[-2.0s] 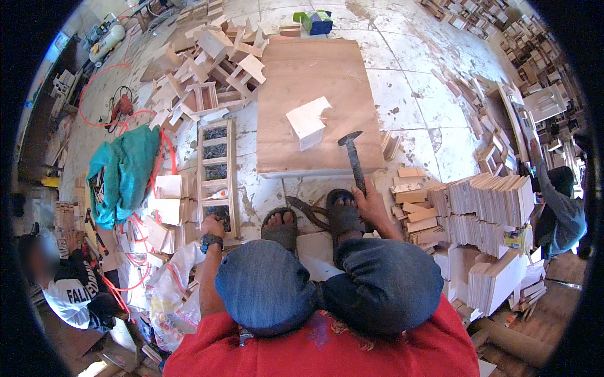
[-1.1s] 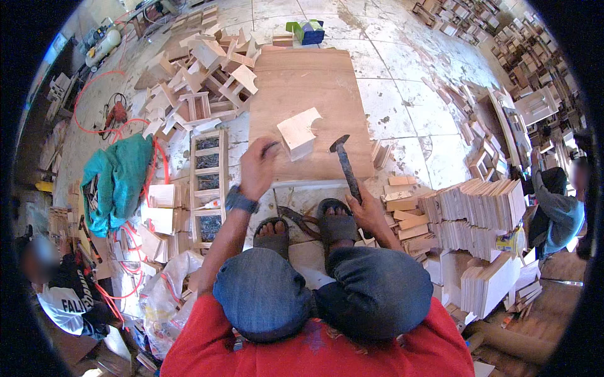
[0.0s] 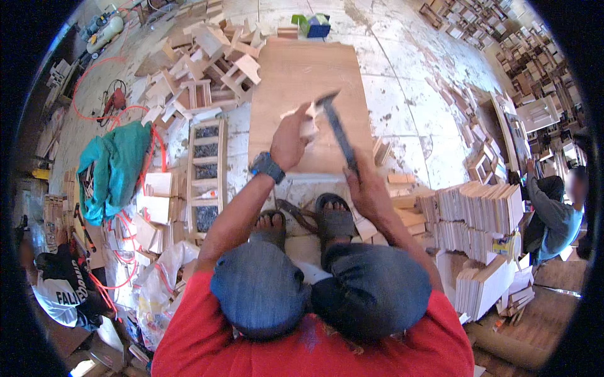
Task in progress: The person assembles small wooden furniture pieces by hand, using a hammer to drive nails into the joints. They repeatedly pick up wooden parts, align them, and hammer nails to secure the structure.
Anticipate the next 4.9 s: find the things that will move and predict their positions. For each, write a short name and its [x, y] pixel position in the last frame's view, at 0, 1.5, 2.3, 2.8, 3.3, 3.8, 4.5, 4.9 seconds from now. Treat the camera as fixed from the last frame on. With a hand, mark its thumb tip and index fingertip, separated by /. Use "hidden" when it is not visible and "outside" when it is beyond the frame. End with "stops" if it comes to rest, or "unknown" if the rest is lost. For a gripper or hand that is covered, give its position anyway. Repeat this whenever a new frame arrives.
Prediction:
hammer with dark wrapped handle: [339, 131] [353, 163] [329, 136] [332, 123] [328, 131] [360, 163] [358, 129] [357, 124]
small wooden assembly with notched sides: [304, 124] [300, 125] [309, 124] [307, 121] [310, 120] [290, 105] hidden hidden
left hand: [308, 139]/[308, 104] [212, 199]/[213, 193] [305, 121]/[297, 98] [314, 131]/[284, 91] [316, 133]/[290, 93] [277, 97]/[267, 88] [192, 192]/[180, 181] [175, 199]/[149, 184]
right hand: [350, 173]/[356, 148] [354, 191]/[359, 177] [338, 171]/[344, 146] [348, 165]/[351, 138] [341, 170]/[345, 146] [356, 188]/[362, 178] [359, 154]/[361, 150] [362, 148]/[370, 136]

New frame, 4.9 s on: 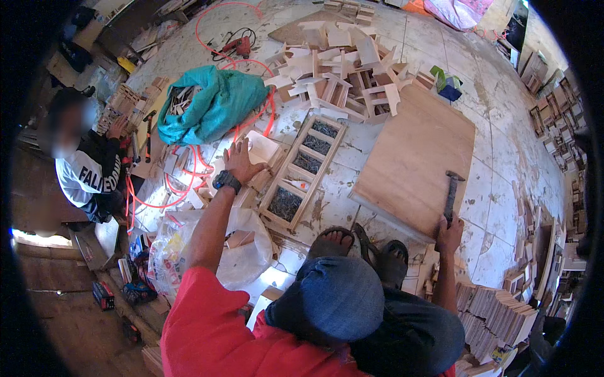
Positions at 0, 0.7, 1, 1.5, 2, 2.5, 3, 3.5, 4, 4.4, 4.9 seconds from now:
hammer with dark wrapped handle: [451, 197] [450, 198] [448, 209] stops
notched plywood panel: hidden [297, 164] [348, 183] [412, 208] [361, 195] [243, 160] [246, 164] stops
left hand: [264, 168]/[245, 139] [309, 176]/[293, 135] [393, 232]/[400, 190] [328, 235]/[323, 215] [359, 213]/[361, 207] [254, 164]/[239, 164] [203, 151]/[194, 146] [128, 136]/[118, 130] [229, 101]/[222, 84] [240, 126]/[230, 106] [301, 118]/[301, 101]
right hand: [443, 218]/[453, 212] [437, 214]/[449, 205] [399, 218]/[398, 212] [420, 215]/[422, 211] [375, 205]/[374, 196] [375, 212]/[375, 206] [391, 215]/[389, 209] [428, 200]/[428, 193] [468, 181]/[472, 176] [454, 222]/[460, 221] [465, 205]/[470, 198]

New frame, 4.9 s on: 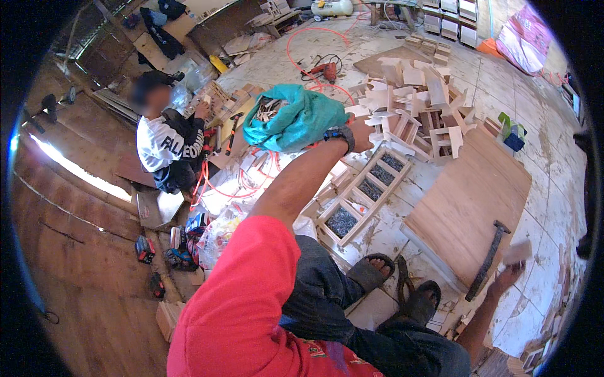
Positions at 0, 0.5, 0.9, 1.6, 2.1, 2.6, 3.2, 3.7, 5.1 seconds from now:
hammer with dark wrapped handle: [488, 259] [488, 259] [493, 246] stops
notched plywood panel: [316, 177] [316, 177] [316, 177] [314, 171] [427, 205] [471, 228] [468, 224] [467, 223] [465, 227]
small U-shaped wooden frame: [517, 253] [457, 228] [457, 227] [457, 227] [457, 227] [457, 227] [453, 236] stops
left hand: [371, 147]/[374, 132] [345, 213]/[345, 206] [330, 204]/[325, 189] [322, 189]/[307, 160] [414, 225]/[423, 187] [447, 238]/[457, 196] [452, 236]/[460, 208] [431, 230]/[428, 197] [442, 243]/[458, 215]
right hand: [509, 261]/[515, 255] [465, 235]/[470, 222] [481, 259]/[495, 250] [484, 266]/[494, 259] [474, 232]/[482, 222] [475, 233]/[479, 230] [473, 231]/[476, 227] [486, 242]/[491, 240] [466, 237]/[466, 234]

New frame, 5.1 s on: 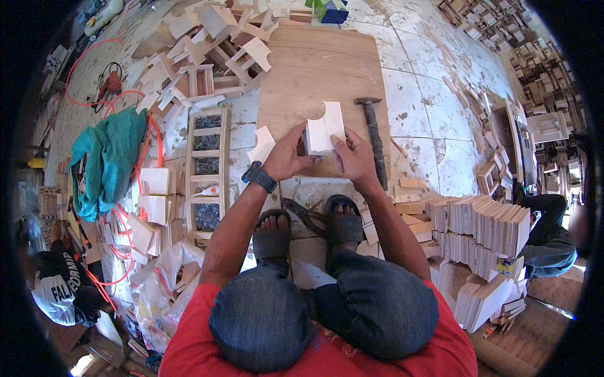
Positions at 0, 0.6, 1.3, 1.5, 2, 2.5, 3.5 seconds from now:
notched plywood panel: [326, 128] [325, 128] [356, 116] [362, 113] [360, 111] [311, 130] [311, 122]
small U-shaped wooden frame: [316, 149] [316, 147] [322, 144] [322, 142] [316, 136] [312, 152] [324, 144]
left hand: [312, 160]/[309, 123] [312, 160]/[309, 122] [313, 163]/[304, 128] [309, 163]/[304, 136] [318, 155]/[310, 132] [321, 154]/[317, 136] [299, 164]/[289, 142]
right hand: [334, 139]/[332, 135] [332, 139]/[329, 132] [355, 136]/[356, 137] [364, 133]/[362, 137] [364, 129]/[363, 125] [324, 159]/[323, 136] [346, 147]/[346, 119]

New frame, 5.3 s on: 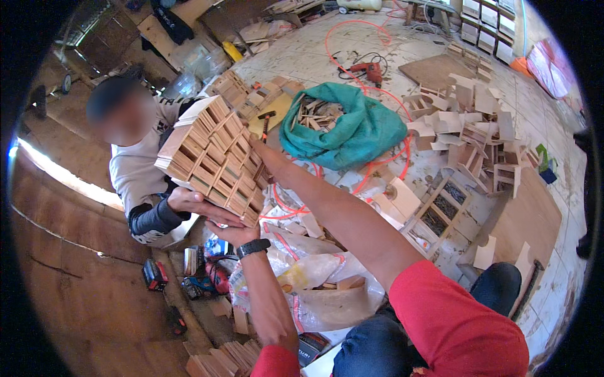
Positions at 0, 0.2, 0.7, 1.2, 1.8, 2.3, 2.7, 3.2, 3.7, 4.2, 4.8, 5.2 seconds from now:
hammer with dark wrapped handle: [528, 287] [528, 287] [528, 287] [528, 287] [528, 287] [528, 287] [528, 287] [528, 287] [528, 287] [528, 287] [526, 286] [519, 297]
stack of small wooden frames: [213, 158] [222, 158] [345, 91] [584, 184] [559, 296] [540, 299] [526, 309] [529, 304] [535, 308] [535, 310] [543, 311] [543, 311]
left hand: [205, 221]/[216, 195] [212, 217]/[223, 195] [319, 147]/[340, 131] [563, 179]/[567, 184] [549, 275]/[549, 287] [540, 275]/[539, 287] [540, 275]/[530, 288] [549, 271]/[539, 294] [558, 275]/[546, 294] [556, 270]/[543, 279] [484, 231]/[486, 222] [393, 259]/[393, 255]
right hand: [249, 134]/[246, 144] [268, 148]/[264, 153] [425, 115]/[405, 115] unknown

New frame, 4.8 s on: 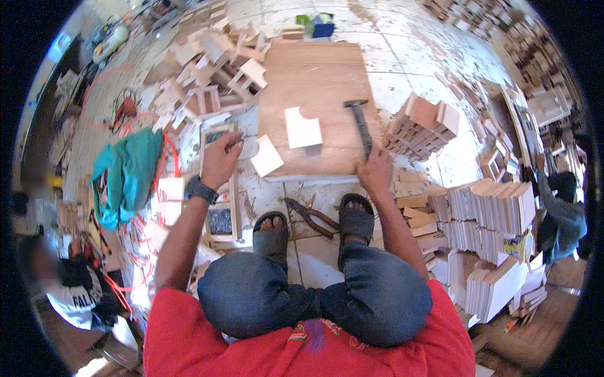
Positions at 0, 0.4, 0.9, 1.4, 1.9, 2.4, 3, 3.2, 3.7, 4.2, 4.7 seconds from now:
hammer with dark wrapped handle: [363, 130] [368, 144] [368, 146] [367, 148] [366, 150] [366, 144] [340, 159] [355, 134] [331, 118] [331, 121] [328, 124]
left hand: [240, 146]/[240, 136] [228, 225]/[228, 222] [223, 225]/[220, 224] [300, 164]/[301, 161] [284, 153]/[283, 147] [307, 143]/[310, 136] [311, 145]/[307, 128] [308, 147]/[301, 124] [306, 150]/[299, 133] stops
right hand: [361, 162]/[375, 145] [368, 176]/[376, 163] [368, 179]/[377, 167] [365, 180]/[376, 168] [364, 181]/[370, 173] [358, 173]/[362, 168] [356, 200]/[360, 173] [354, 178]/[362, 160] [331, 158]/[333, 142] [329, 160]/[331, 144] [326, 164]/[331, 146]

